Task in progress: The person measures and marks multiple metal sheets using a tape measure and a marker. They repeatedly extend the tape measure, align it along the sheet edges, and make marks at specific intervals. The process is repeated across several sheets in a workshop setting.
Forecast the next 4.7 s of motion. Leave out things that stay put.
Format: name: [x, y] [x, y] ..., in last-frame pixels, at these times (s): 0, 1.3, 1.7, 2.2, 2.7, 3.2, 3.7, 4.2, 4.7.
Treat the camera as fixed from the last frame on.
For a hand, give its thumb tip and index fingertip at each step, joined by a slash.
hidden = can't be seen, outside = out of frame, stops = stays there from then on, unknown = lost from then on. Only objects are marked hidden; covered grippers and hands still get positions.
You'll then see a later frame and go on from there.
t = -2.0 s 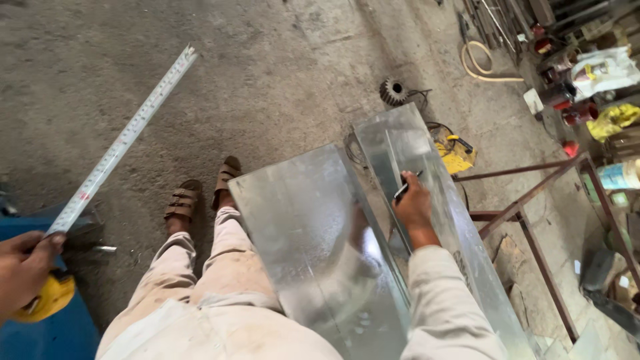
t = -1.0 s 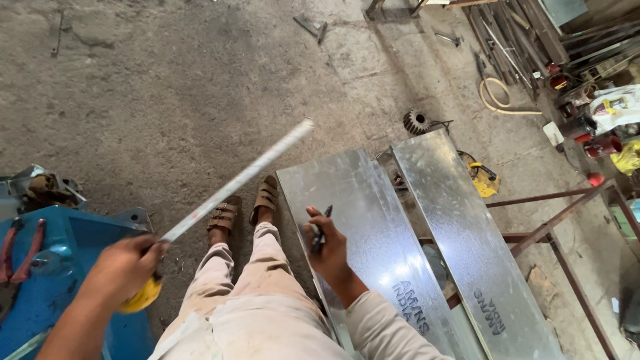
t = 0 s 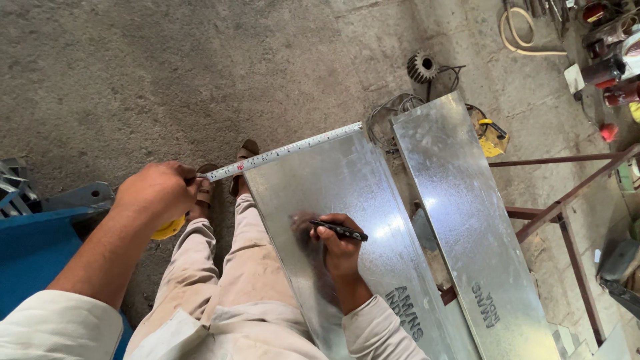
yellow tape measure: [240, 166] [243, 158] [238, 152] [244, 161] stops
black marker: [340, 230] [293, 162] [301, 170] [296, 174] [292, 168] [291, 165] [290, 164] [291, 168] [304, 157]
left hand: [197, 189]/[195, 177] [205, 174]/[200, 178] [201, 171]/[195, 168] [206, 180]/[200, 181] stops
right hand: [321, 227]/[326, 218] [277, 166]/[279, 157] [286, 168]/[289, 161] [281, 172]/[285, 165] [277, 165]/[280, 161] [276, 162]/[277, 160] [273, 162]/[276, 160] [275, 164]/[278, 162] [291, 157]/[292, 151]

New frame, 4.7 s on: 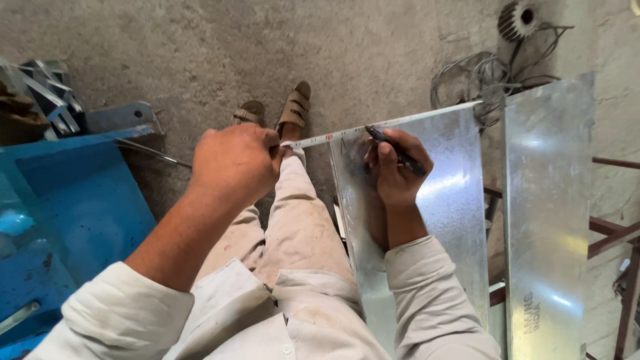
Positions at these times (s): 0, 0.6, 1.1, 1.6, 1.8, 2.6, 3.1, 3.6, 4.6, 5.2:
yellow tape measure: [328, 137] [271, 184] [213, 215] [234, 227] [240, 236] [238, 212] [238, 217] [240, 228] [304, 222] [340, 156]
black marker: [396, 150] [361, 230] [374, 252] [379, 255] [380, 249] [521, 238] [514, 232] [472, 297] [371, 356] [388, 301]
galvanized metal sheet: [547, 220] [547, 220] [547, 220] [547, 220] [547, 220] [547, 220] [529, 231] [508, 249] [438, 285] [431, 245]
left hand: [284, 154]/[273, 153] [226, 223]/[220, 211] [164, 267]/[167, 252] [187, 279]/[184, 260] [192, 286]/[192, 268] [190, 260]/[184, 246] [188, 267]/[184, 253] [195, 276]/[192, 258] [255, 259]/[242, 234] [300, 173]/[287, 160]
right hand: [381, 146]/[382, 139] [342, 238]/[358, 226] [355, 257]/[370, 250] [356, 263]/[374, 253] [357, 256]/[374, 247] [495, 233]/[525, 231] [499, 235]/[515, 228] [461, 297]/[475, 288] [348, 352]/[363, 352] [373, 290]/[369, 278]

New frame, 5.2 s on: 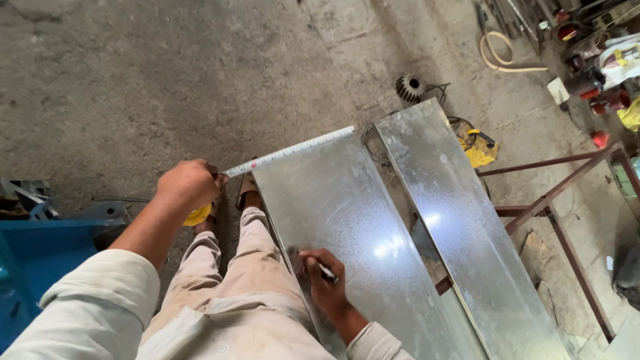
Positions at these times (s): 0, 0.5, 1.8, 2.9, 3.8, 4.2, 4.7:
yellow tape measure: [253, 165] [247, 160] [249, 154] stops
black marker: [322, 269] [329, 218] [297, 158] [287, 154] [288, 155] [292, 158] [299, 160]
left hand: [224, 180]/[216, 178] [216, 175]/[210, 172] [218, 167]/[213, 169] stops
right hand: [306, 262]/[303, 256] [314, 219]/[318, 212] [286, 159]/[288, 154] [276, 156]/[278, 152] [276, 156]/[278, 152] [278, 159]/[281, 155] [283, 160]/[285, 158]

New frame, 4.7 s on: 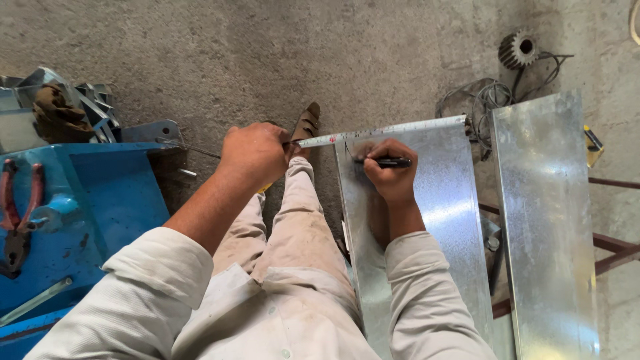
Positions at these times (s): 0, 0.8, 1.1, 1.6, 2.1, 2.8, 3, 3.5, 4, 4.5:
yellow tape measure: [332, 139] [329, 140] [322, 129] [247, 175] [228, 193] [229, 205] [239, 211] [247, 209] [244, 198] [248, 193]
black marker: [385, 162] [382, 162] [365, 218] [362, 252] [372, 287] [388, 293] [385, 295] [400, 289] [519, 230] [503, 228]
galvanized metal sheet: [548, 228] [548, 228] [548, 228] [548, 228] [548, 228] [548, 228] [548, 228] [548, 228] [548, 228] [517, 246]
left hand: [296, 149]/[286, 150] [294, 149]/[282, 149] [283, 155]/[275, 148] [217, 212]/[215, 207] [196, 235]/[192, 227] [196, 247]/[195, 236] [205, 250]/[201, 239] [213, 245]/[209, 233] [213, 233]/[207, 229] [219, 231]/[210, 227]
right hand: [366, 155]/[370, 154] [367, 155]/[369, 151] [346, 221]/[355, 216] [354, 254]/[359, 246] [366, 286]/[368, 284] [377, 291]/[382, 289] [377, 290]/[381, 289] [387, 285]/[396, 283] [492, 230]/[521, 213] [485, 230]/[508, 212]

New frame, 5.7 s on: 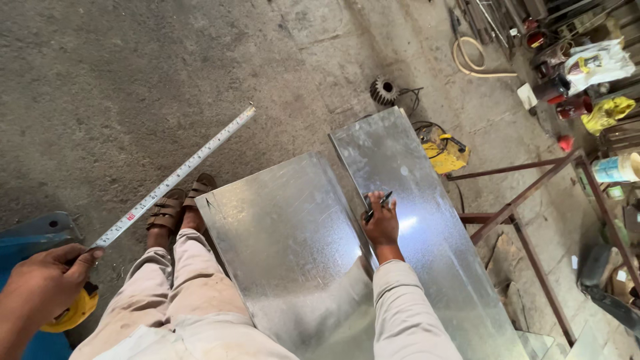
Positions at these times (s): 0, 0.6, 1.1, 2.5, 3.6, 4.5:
yellow tape measure: [131, 216] [100, 228] [112, 237] [209, 183] [214, 173] [214, 169]
black marker: [378, 206] [351, 246] [281, 278] [289, 256] [262, 173] [255, 174]
galvanized metal sheet: [422, 230] [393, 251] [336, 262] [348, 258] stops
left hand: [92, 258]/[89, 264] [64, 275]/[70, 271] [76, 283]/[82, 279] [169, 201]/[164, 194] [179, 187]/[173, 190] [180, 184]/[175, 185]
right hand: [366, 211]/[372, 192] [351, 253]/[334, 234] [279, 290]/[262, 271] [275, 258]/[277, 250] [251, 175]/[252, 168] [243, 177]/[243, 171]

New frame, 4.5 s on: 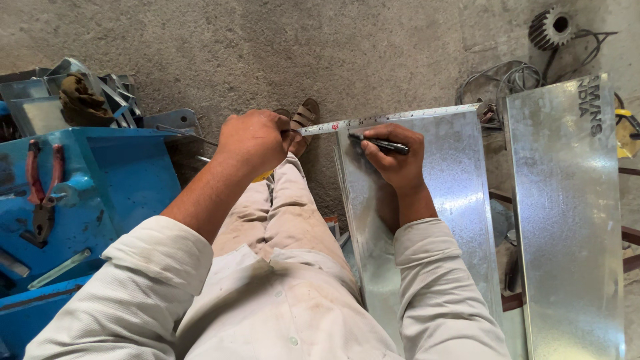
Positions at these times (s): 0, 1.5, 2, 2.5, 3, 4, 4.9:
yellow tape measure: [334, 126] [326, 129] [261, 175] [251, 225] [257, 250] [277, 221] [302, 210]
black marker: [380, 143] [363, 187] [391, 214] [404, 223] [417, 271] [570, 235] [546, 179]
galvanized metal sheet: [567, 215] [567, 215] [567, 215] [567, 215] [567, 215] [567, 215] [611, 293]
left hand: [295, 138]/[289, 135] [281, 154]/[274, 147] [221, 211]/[217, 204] [204, 266]/[208, 252] [217, 287]/[217, 275] [261, 247]/[262, 249] [286, 236]/[276, 242]
right hand: [365, 143]/[367, 136] [339, 199]/[363, 178] [367, 228]/[388, 210] [378, 232]/[403, 216] [387, 268]/[414, 266] [538, 231]/[572, 227] [529, 187]/[547, 175]

